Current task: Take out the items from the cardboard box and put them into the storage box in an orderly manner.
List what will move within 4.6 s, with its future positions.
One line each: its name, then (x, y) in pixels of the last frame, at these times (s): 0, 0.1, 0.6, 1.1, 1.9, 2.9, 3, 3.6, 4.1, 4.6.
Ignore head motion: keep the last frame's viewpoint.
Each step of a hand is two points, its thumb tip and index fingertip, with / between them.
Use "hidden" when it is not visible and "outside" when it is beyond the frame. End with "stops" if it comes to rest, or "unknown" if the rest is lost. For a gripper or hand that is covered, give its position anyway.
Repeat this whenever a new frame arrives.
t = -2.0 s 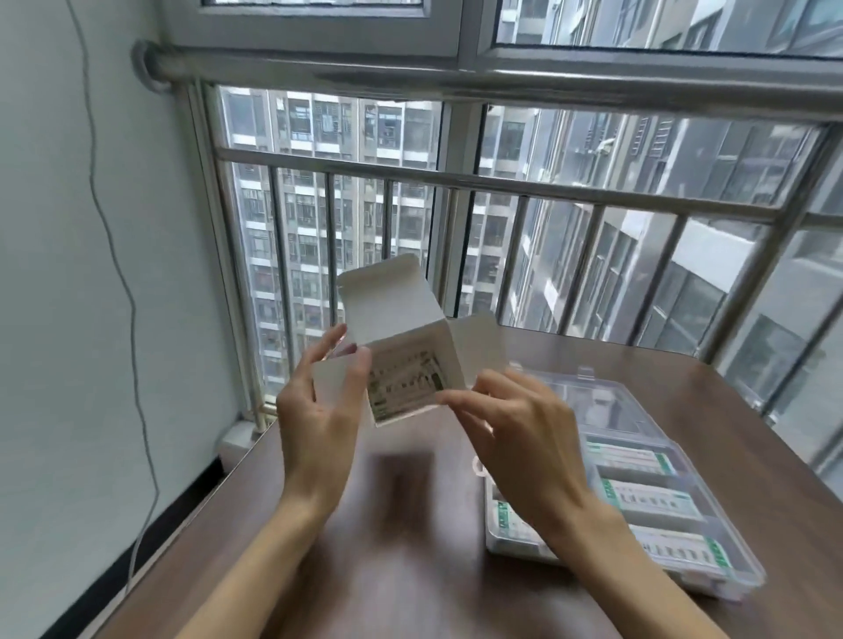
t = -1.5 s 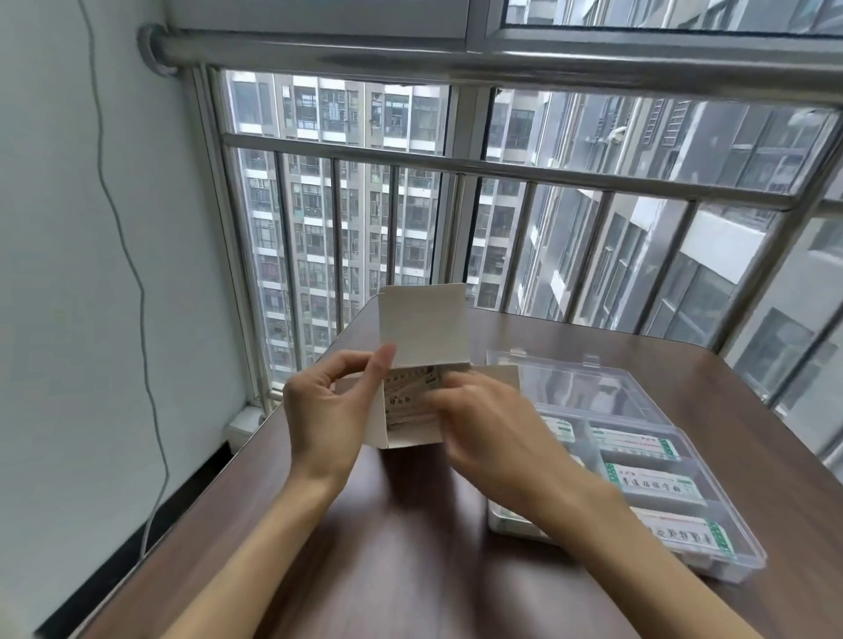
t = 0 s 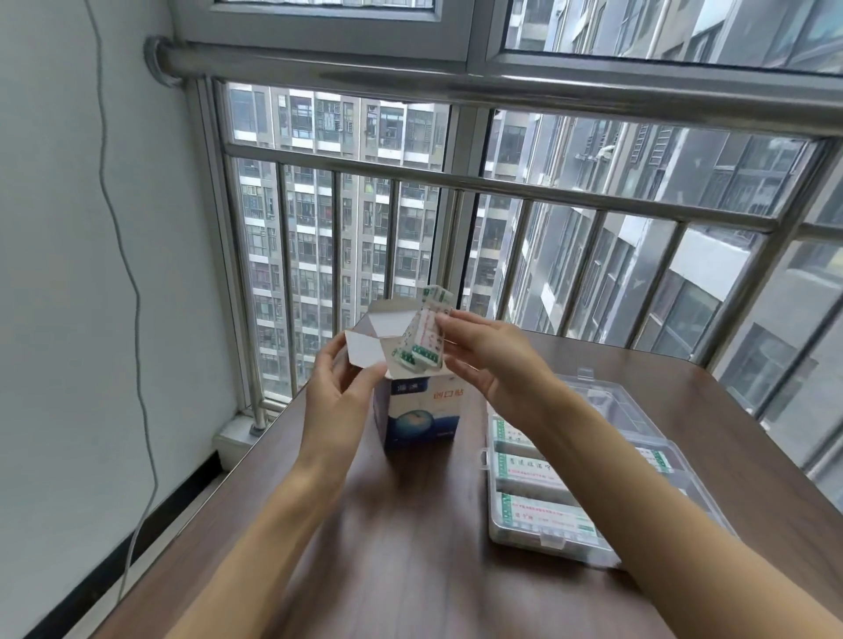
green and white wrapped bandages: (428, 329) (436, 327) (544, 354) (640, 375) (657, 377) (642, 472) (641, 472) (642, 488) stops
green and white wrapped bandages: hidden hidden hidden hidden (609, 368) (614, 429) (618, 435) (621, 448) (615, 443) (581, 390)
left hand: (382, 359)/(361, 327) (376, 353)/(355, 322) (473, 322)/(491, 333) (644, 383)/(656, 388) (615, 375)/(623, 374) (611, 434)/(611, 443) (616, 440)/(617, 447) (612, 450)/(614, 461) (605, 444)/(610, 456) (585, 386)/(596, 397)
right hand: (435, 319)/(424, 319) (444, 317)/(433, 317) (551, 340)/(529, 339) (639, 358)/(630, 345) (655, 375)/(632, 366) (639, 485)/(623, 468) (638, 487)/(633, 470) (681, 485)/(698, 490) (664, 490)/(698, 506) (668, 439)/(668, 449)

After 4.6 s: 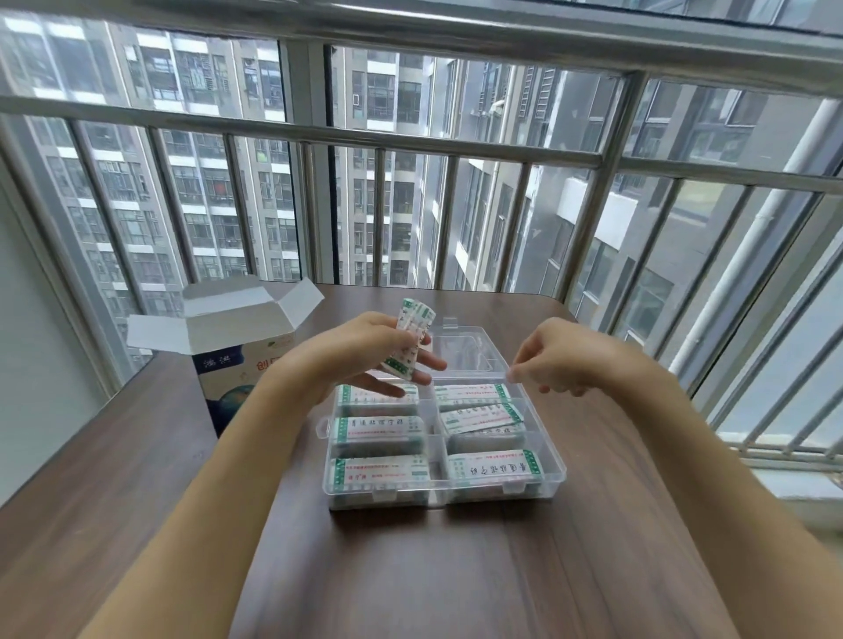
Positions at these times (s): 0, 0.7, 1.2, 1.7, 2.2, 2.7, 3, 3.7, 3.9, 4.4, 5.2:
green and white wrapped bandages: (408, 339) (434, 290) (376, 359) (380, 369) (373, 390) (375, 394) (379, 394) (372, 392) (383, 393) stops
left hand: (418, 334)/(432, 343) (445, 292)/(465, 292) (376, 361)/(377, 339) (338, 358)/(359, 327) (355, 373)/(354, 375) (377, 386)/(372, 381) (368, 388)/(371, 390) (369, 374)/(374, 371) (375, 339)/(381, 337) (486, 400)/(468, 392) (436, 343)/(426, 345)
right hand: (501, 371)/(504, 380) (445, 308)/(434, 311) (397, 368)/(387, 357) (402, 367)/(395, 360) (392, 382)/(388, 378) (378, 388)/(390, 388) (414, 386)/(428, 379) (407, 369)/(428, 385) (447, 364)/(463, 382) (504, 404)/(528, 404) (493, 358)/(507, 377)

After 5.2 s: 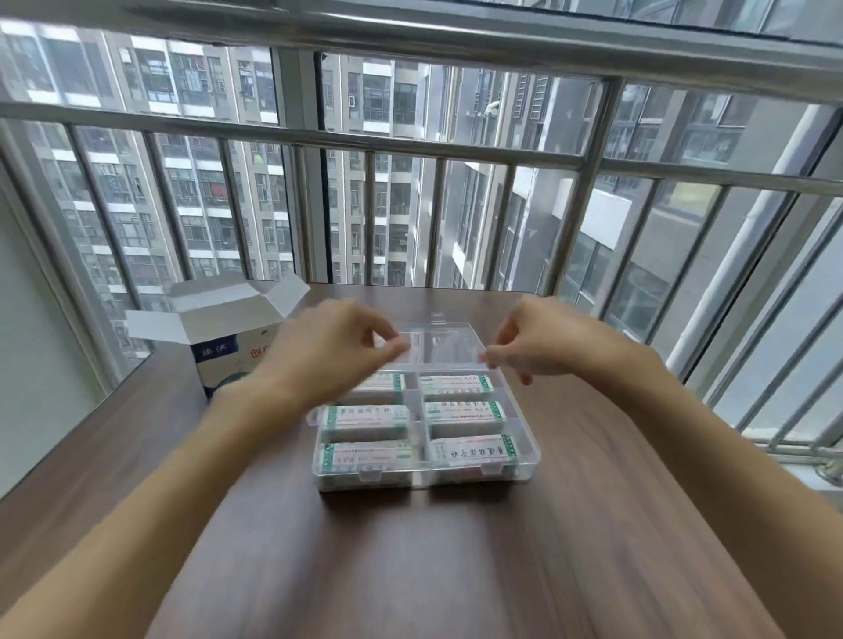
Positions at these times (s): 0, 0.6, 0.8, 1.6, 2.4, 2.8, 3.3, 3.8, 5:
white and blue cardboard box: (234, 348) (232, 353) (224, 321) (260, 357) (250, 345) (223, 341) (221, 374) stops
green and white wrapped bandages: hidden hidden hidden hidden hidden hidden (203, 331) (216, 290) (376, 333)
left hand: (418, 334)/(410, 337) (185, 343)/(167, 322) (173, 334)/(171, 359) (193, 362)/(207, 340) (184, 347)/(197, 329) (153, 338)/(172, 335) (117, 309)/(133, 317) (127, 258)/(149, 305) (370, 338)/(374, 322)
right hand: (473, 349)/(487, 367) (271, 350)/(269, 344) (268, 356)/(262, 355) (243, 409)/(239, 392) (251, 373)/(244, 374) (231, 368)/(220, 363) (212, 331)/(217, 331) (221, 284)/(224, 286) (370, 315)/(364, 312)

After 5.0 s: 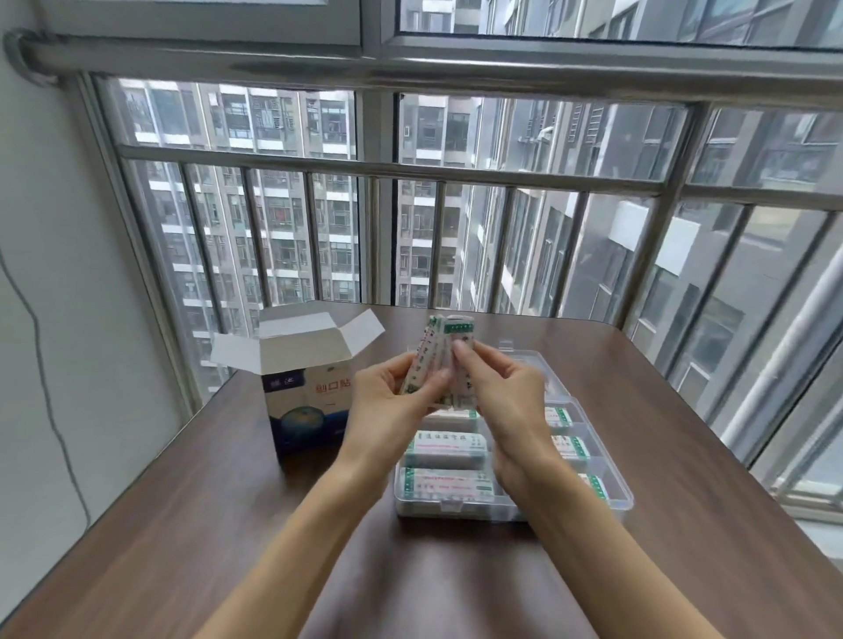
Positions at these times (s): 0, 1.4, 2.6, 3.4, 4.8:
green and white wrapped bandages: (458, 360) (458, 392) (448, 440) (451, 440) hidden
green and white wrapped bandages: (424, 354) (370, 368) (392, 413) (391, 409) (552, 433)
left hand: (456, 365)/(461, 350) (380, 361)/(407, 378) (424, 423)/(423, 431) (428, 425)/(425, 428) (527, 433)/(526, 424)
right hand: (454, 342)/(446, 338) (459, 383)/(441, 361) (453, 436)/(452, 431) (459, 436)/(488, 444) (565, 415)/(564, 419)

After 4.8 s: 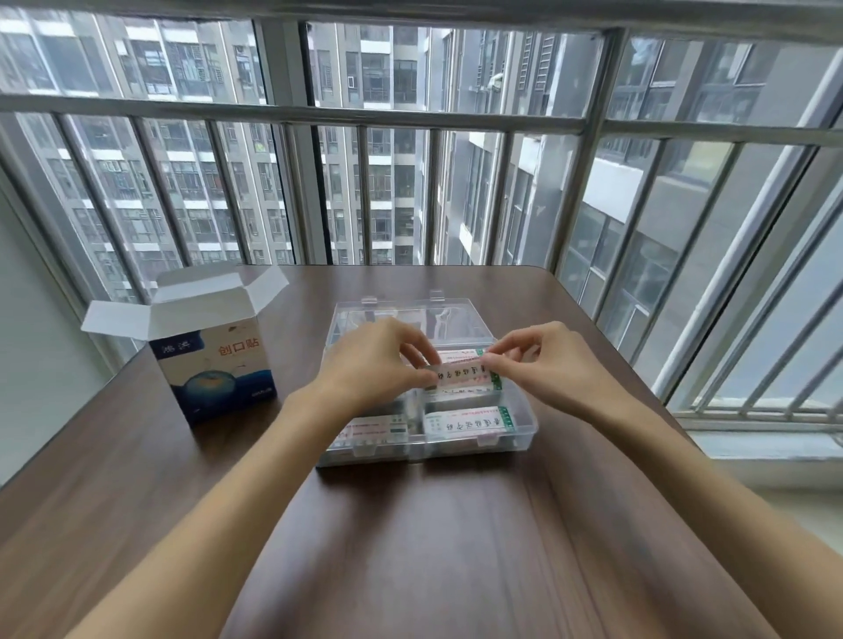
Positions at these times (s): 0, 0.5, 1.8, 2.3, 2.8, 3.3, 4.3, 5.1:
white and blue cardboard box: (212, 358) (212, 358) (212, 358) (212, 358) (212, 358) (213, 356) (275, 350) (232, 332)
green and white wrapped bandages: (464, 372) (459, 386) (459, 384) (448, 382) stops
left hand: (442, 375)/(442, 366) (442, 384)/(438, 378) (437, 379)/(431, 377) (439, 362)/(430, 373) (338, 273)/(359, 268) (161, 320)/(169, 317) (199, 355)/(194, 352) (138, 330)/(148, 279)
right hand: (477, 353)/(478, 357) (476, 385)/(495, 374) (479, 372)/(511, 391) (474, 357)/(470, 355) (409, 302)/(411, 304) (235, 339)/(228, 326) (241, 392)/(251, 390) (190, 389)/(207, 406)

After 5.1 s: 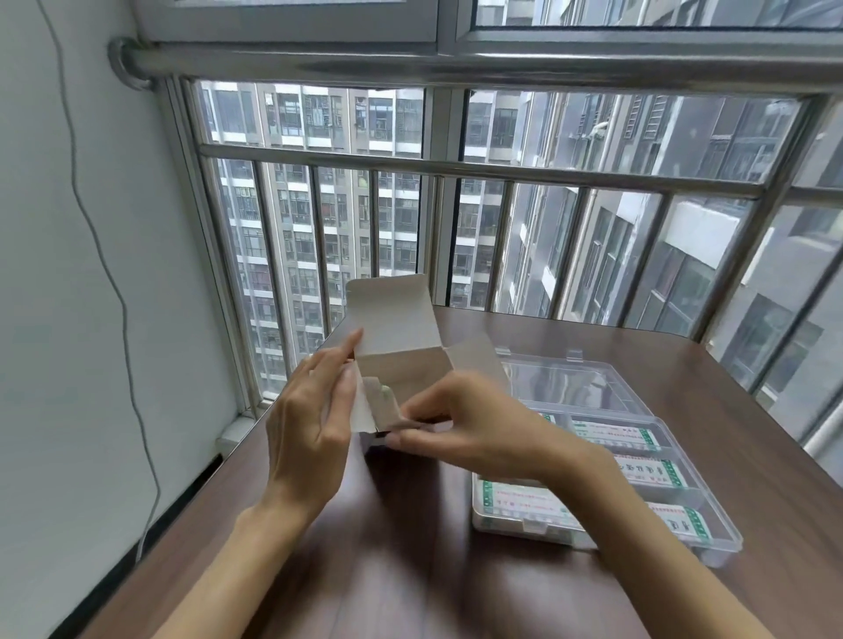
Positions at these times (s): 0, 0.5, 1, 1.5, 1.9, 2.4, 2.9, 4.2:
white and blue cardboard box: (402, 373) (372, 374) stops
green and white wrapped bandages: (387, 406) (435, 334) (469, 390) (526, 413) (551, 411) (529, 469) (528, 499) (530, 502)
left hand: (347, 367)/(357, 321) (344, 337)/(321, 316) (472, 396)/(465, 386) (503, 407)/(516, 399) (524, 405)/(522, 395) (511, 468)/(514, 453) (521, 499)/(510, 481) (505, 479)/(501, 486)
right hand: (383, 430)/(390, 447) (434, 332)/(417, 340) (499, 374)/(472, 348) (549, 394)/(530, 330) (550, 412)/(546, 399) (550, 460)/(541, 452) (544, 490)/(545, 486) (561, 486)/(577, 496)

